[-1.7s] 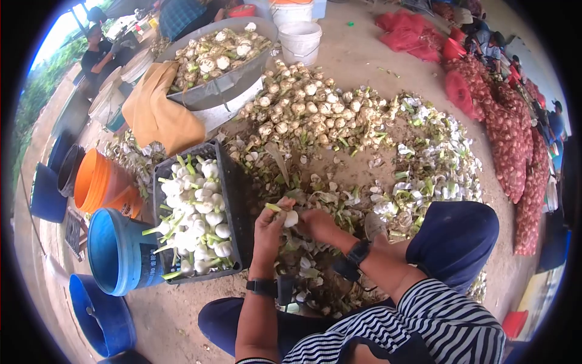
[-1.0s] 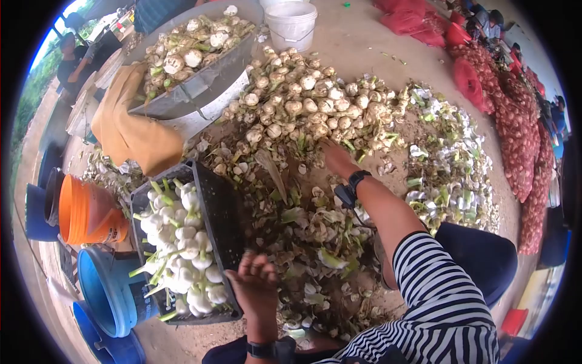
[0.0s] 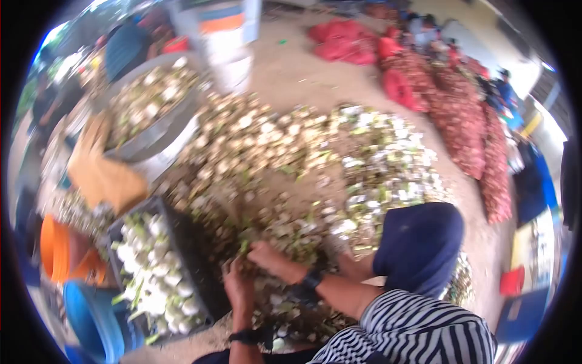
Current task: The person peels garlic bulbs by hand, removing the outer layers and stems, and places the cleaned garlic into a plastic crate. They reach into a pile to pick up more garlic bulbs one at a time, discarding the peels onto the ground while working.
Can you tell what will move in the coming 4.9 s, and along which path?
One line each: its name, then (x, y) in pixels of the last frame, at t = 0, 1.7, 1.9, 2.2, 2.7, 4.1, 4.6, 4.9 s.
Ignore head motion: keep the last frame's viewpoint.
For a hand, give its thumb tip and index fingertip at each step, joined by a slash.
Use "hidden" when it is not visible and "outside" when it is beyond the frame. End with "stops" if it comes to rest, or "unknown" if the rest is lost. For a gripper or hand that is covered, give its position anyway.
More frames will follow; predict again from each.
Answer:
garlic bulb: (246, 255) (249, 264) (240, 261) (190, 269) hidden hidden hidden hidden
garlic bulb: hidden hidden hidden hidden hidden (240, 259) (231, 266) (231, 271)
left hand: (252, 270)/(243, 259) (247, 274)/(237, 256) (230, 266)/(231, 260) (184, 281)/(191, 270) (211, 263)/(219, 261) (236, 268)/(229, 256) (228, 271)/(227, 260) (213, 271)/(223, 266)
right hand: (249, 256)/(243, 255) (273, 278)/(265, 271) (267, 258)/(260, 252) (284, 238)/(285, 235) (263, 175)/(255, 166) (250, 251)/(246, 250) (244, 258)/(238, 257) (247, 268)/(241, 265)

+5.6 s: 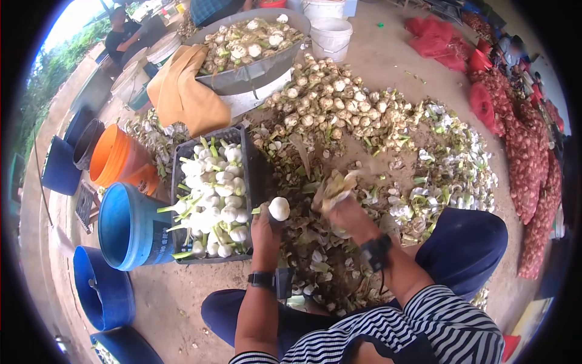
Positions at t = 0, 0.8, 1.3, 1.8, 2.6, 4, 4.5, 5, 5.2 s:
garlic bulb: (279, 209) (227, 194) hidden hidden hidden hidden hidden hidden hidden
garlic bulb: hidden hidden (315, 203) (316, 193) (303, 203) (295, 189) (215, 198) hidden hidden
garlic bulb: hidden hidden hidden hidden hidden hidden hidden (323, 133) (320, 170)
left hand: (263, 205)/(269, 202) (238, 199)/(223, 182) (311, 209)/(299, 193) (319, 214)/(314, 199) (298, 201)/(307, 198) (278, 189)/(284, 189) (216, 196)/(201, 188) (281, 192)/(273, 173) (304, 203)/(293, 185)
right hand: (317, 211)/(312, 208) (340, 147)/(344, 144) (320, 188)/(316, 180) (325, 195)/(320, 182) (321, 204)/(315, 200) (309, 188)/(307, 184) (338, 154)/(334, 147) (335, 131)/(333, 129) (331, 164)/(329, 167)

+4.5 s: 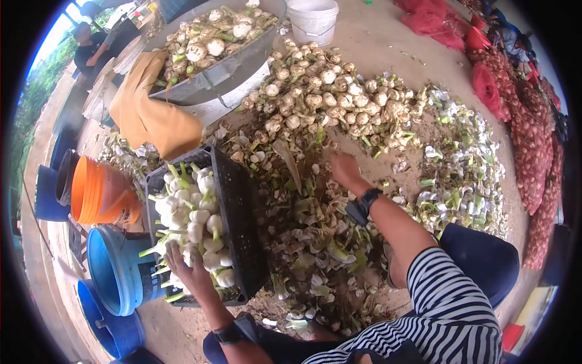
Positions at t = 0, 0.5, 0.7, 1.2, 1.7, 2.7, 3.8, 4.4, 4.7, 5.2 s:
garlic bulb: hidden (315, 141) (314, 189) (297, 225) (293, 222) (305, 228) (287, 232) (273, 232) (194, 240) (195, 234)
left hand: (190, 250)/(172, 243) (264, 244)/(250, 224) (295, 246)/(280, 226) (306, 254)/(296, 239) (283, 253)/(285, 237) (276, 262)/(282, 258) (260, 257)/(268, 253) (257, 252)/(266, 244) (194, 260)/(206, 246) (285, 251)/(289, 246)
right hand: (333, 166)/(327, 157) (327, 136)/(324, 133) (325, 180)/(323, 183) (308, 229)/(300, 225) (313, 245)/(303, 237) (315, 253)/(319, 246) (305, 277)/(308, 275) (284, 262)/(280, 255) (315, 191)/(306, 183) (324, 169)/(323, 166)

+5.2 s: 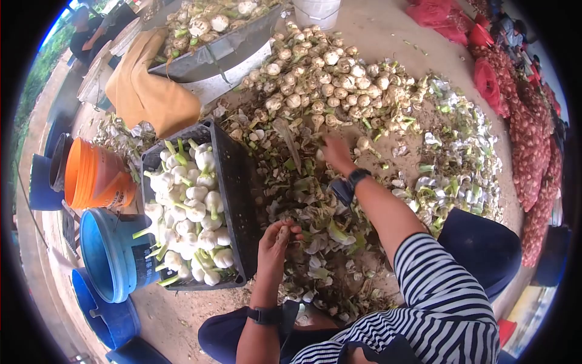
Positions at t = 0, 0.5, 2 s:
garlic bulb: (323, 154) (300, 236) hidden
left hand: (287, 228)/(291, 223) (310, 241)/(299, 222) (277, 232)/(281, 231)
right hand: (325, 148)/(324, 145) (310, 219)/(302, 212) (323, 263)/(316, 259)

